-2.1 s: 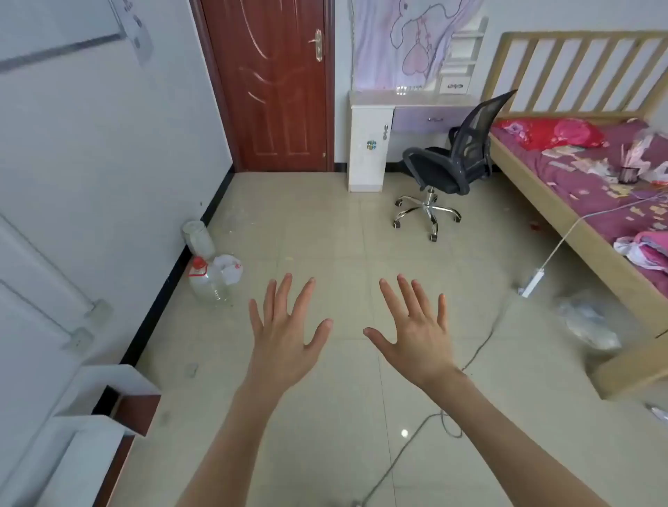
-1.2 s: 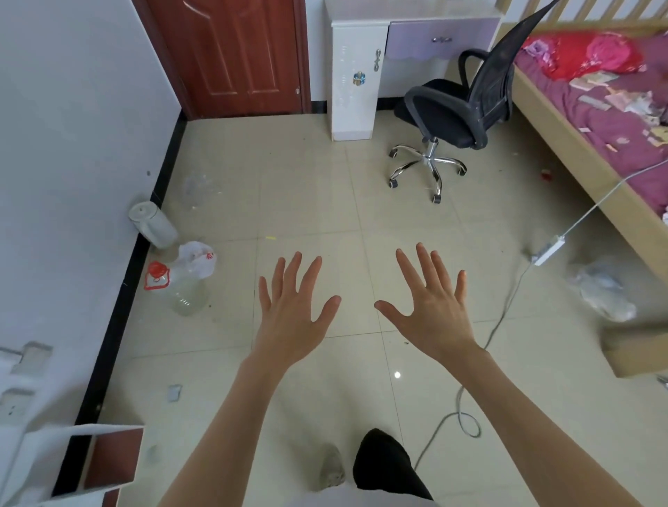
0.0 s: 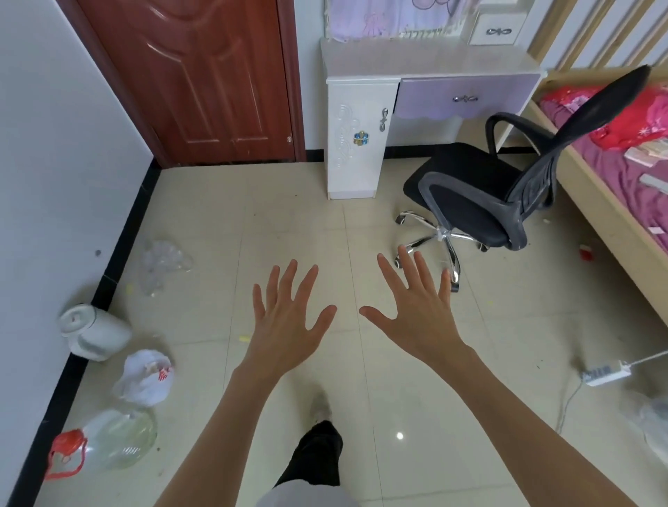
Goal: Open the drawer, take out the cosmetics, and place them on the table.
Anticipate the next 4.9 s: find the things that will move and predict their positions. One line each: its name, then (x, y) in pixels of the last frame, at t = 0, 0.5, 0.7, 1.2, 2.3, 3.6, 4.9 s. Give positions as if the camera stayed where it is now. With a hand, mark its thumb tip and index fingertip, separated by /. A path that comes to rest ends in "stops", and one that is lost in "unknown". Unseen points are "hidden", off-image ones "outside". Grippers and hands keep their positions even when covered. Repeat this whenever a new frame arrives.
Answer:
lavender desk drawer: (466, 97) (466, 97) (466, 97) (466, 97) (466, 97) (472, 90) (469, 111)
left hand: (332, 308)/(313, 262) (328, 165)/(320, 147) (340, 138)/(332, 125) (368, 61)/(360, 53) (424, 22)/(426, 32) (449, 67)/(451, 65) (448, 69)/(450, 69)
right hand: (360, 303)/(381, 249) (349, 172)/(370, 137) (356, 141)/(375, 115) (380, 75)/(394, 51) (433, 41)/(449, 30) (473, 81)/(466, 87) (478, 98)/(471, 105)

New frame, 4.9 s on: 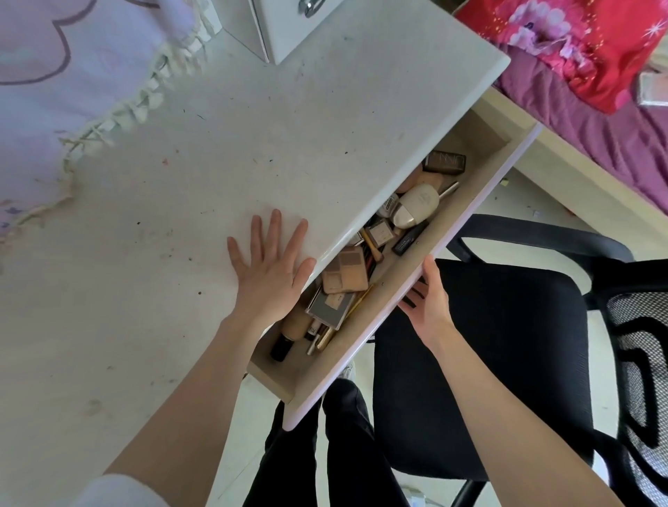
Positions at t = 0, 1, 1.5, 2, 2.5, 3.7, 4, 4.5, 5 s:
dark rectangular makeup palette: (332, 303) (334, 310) (330, 316) (327, 341) (121, 359) (7, 312) outside stops
peach eyeshadow palette: (345, 271) (343, 277) (344, 283) (348, 305) (146, 298) (48, 263) (45, 244) stops
left hand: (309, 258)/(301, 218) (318, 326)/(321, 329) (334, 320)/(325, 324) (322, 357)/(312, 353) (74, 382)/(95, 365) (14, 339)/outside (6, 320)/outside (31, 342)/(11, 309) (277, 340)/(273, 306)
right hand: (420, 259)/(406, 264) (363, 277)/(357, 257) (341, 288)/(363, 256) (352, 285)/(351, 280) (163, 281)/(159, 278) (49, 295)/(58, 277) (69, 269)/(32, 253) (74, 292)/(58, 254) (306, 302)/(306, 269)

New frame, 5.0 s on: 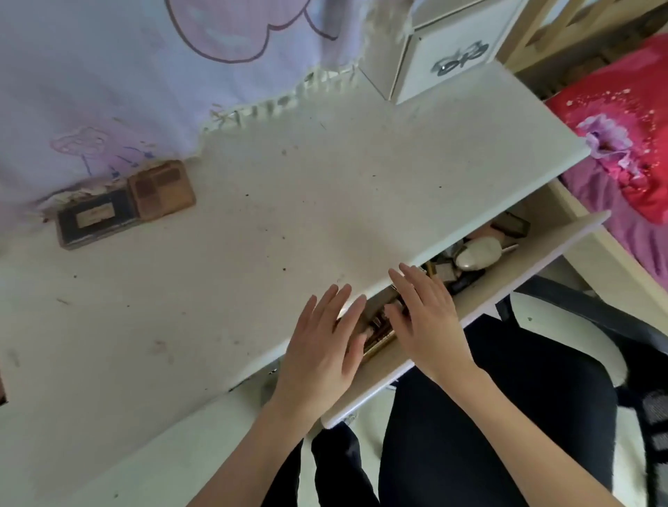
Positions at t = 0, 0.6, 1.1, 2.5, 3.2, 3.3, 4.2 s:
foundation bottle with black cap: hidden (348, 325) (340, 330) (234, 302) (73, 243) (90, 228) (232, 121)
clear square powder compact: hidden (409, 279) (399, 282) (302, 264) (168, 237) stops
left hand: (360, 327)/(360, 297) (348, 345)/(352, 314) (335, 355)/(325, 328) (218, 297)/(191, 279) (40, 233)/(19, 210) (66, 218)/(48, 194) (221, 109)/(225, 83)
right hand: (388, 302)/(390, 274) (426, 292)/(427, 280) (402, 288)/(417, 260) (305, 282)/(312, 242) (193, 259)/(183, 227) (199, 243)/(210, 218) (264, 215)/(275, 196)

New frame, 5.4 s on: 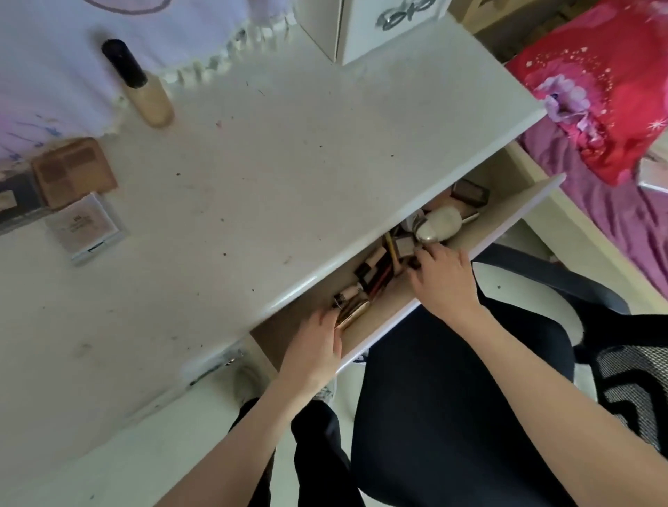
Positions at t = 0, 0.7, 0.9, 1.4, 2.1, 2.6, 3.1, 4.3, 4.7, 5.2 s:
white oval bottle with silver cap: (438, 225) (426, 226) (423, 231) (422, 213) (193, 120) (178, 114) stops
small concealer tube with black ends: (348, 295) (353, 294) (357, 292) (368, 291) (142, 166) (161, 157) (336, 150) (363, 72) (364, 73) (368, 75)
small concealer tube with black ends: hidden hidden hidden (344, 302) (121, 206) (132, 194) (291, 178) (355, 84) stops
left hand: (336, 323)/(338, 302) (352, 305)/(340, 298) (353, 300)/(345, 300) (358, 292)/(357, 298) (121, 182)/(138, 189) (141, 172)/(158, 178) (285, 186)/(290, 150) (343, 98)/(356, 96) (364, 94)/(357, 78) (364, 113)/(348, 81)
right hand: (412, 267)/(417, 250) (419, 244)/(447, 202) (424, 239)/(437, 217) (413, 218)/(428, 204) (186, 130)/(197, 115) (201, 133)/(209, 133) (330, 132)/(329, 150) (370, 80)/(367, 76) (377, 82)/(371, 72) (392, 95)/(392, 79)

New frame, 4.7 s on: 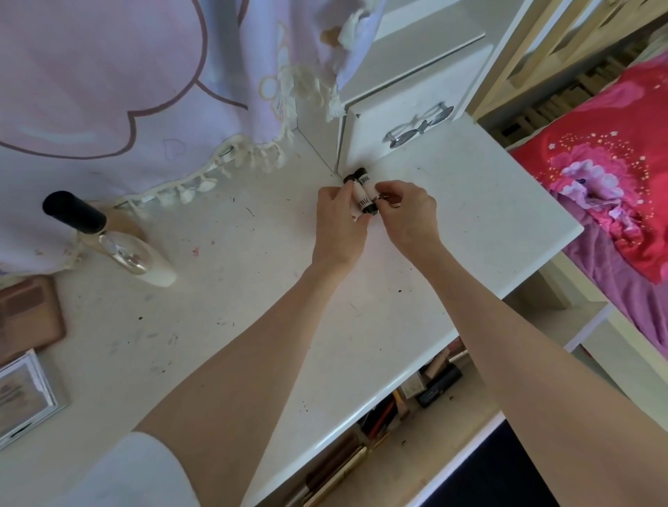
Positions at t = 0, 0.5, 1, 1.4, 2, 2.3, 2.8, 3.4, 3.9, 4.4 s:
gold and brown makeup tubes: (332, 473) (332, 473) (332, 473) (332, 473) (348, 471) (348, 477) (346, 497) (274, 371) (249, 325) (298, 259)
bunch of yellow brush, black pencil and concealer: (390, 406) (390, 406) (390, 406) (387, 400) (376, 385) (375, 384) (416, 395) (391, 274) (340, 220) (346, 228)
left hand: (368, 213)/(360, 191) (366, 243)/(349, 203) (355, 424)/(360, 382) (321, 496)/(330, 464) (331, 482)/(325, 470) (333, 489)/(330, 483) outside (279, 388)/(282, 382) (264, 336)/(267, 324) (307, 279)/(295, 256)
right hand: (383, 200)/(377, 186) (400, 219)/(400, 197) (402, 404)/(403, 374) (411, 419)/(414, 412) (370, 396)/(376, 400) (359, 398)/(370, 406) (400, 417)/(397, 434) (381, 298)/(391, 306) (343, 234)/(367, 218) (354, 247)/(370, 227)

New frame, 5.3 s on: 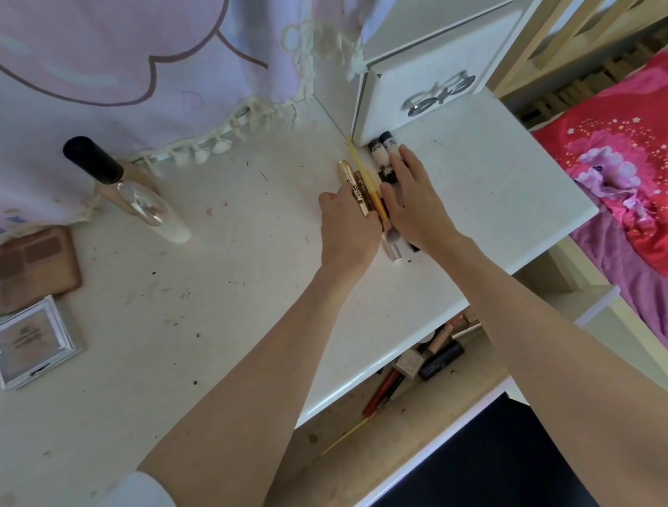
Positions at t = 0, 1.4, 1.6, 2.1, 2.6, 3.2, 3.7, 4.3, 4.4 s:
lavender desk drawer: (433, 397) (433, 397) (419, 416) (431, 421) (434, 436) (431, 441) stops
gold and brown makeup tubes: (362, 199) (357, 250) stops
bunch of gold brushes and pink lip gloss: hidden hidden hidden outside outside (335, 438) (336, 449) (345, 466) (315, 376)
small square eyeshadow case: (409, 363) (409, 363) (409, 363) (409, 363) (409, 363) (401, 369) (393, 374) (446, 345) (436, 312)
left hand: (365, 211)/(362, 196) (336, 433)/(334, 390) outside/(369, 470) outside/(388, 471) outside/(378, 484) (305, 438)/(325, 380) (320, 433)/(313, 411) (348, 400)/(339, 390) (325, 341)/(313, 331)
right hand: (386, 181)/(394, 149) (409, 411)/(426, 375) (424, 429)/(462, 413) (431, 433)/(440, 426) (443, 439)/(469, 425) (417, 391)/(418, 361) (403, 390)/(412, 355) (430, 358)/(456, 333) (421, 327)/(450, 300)

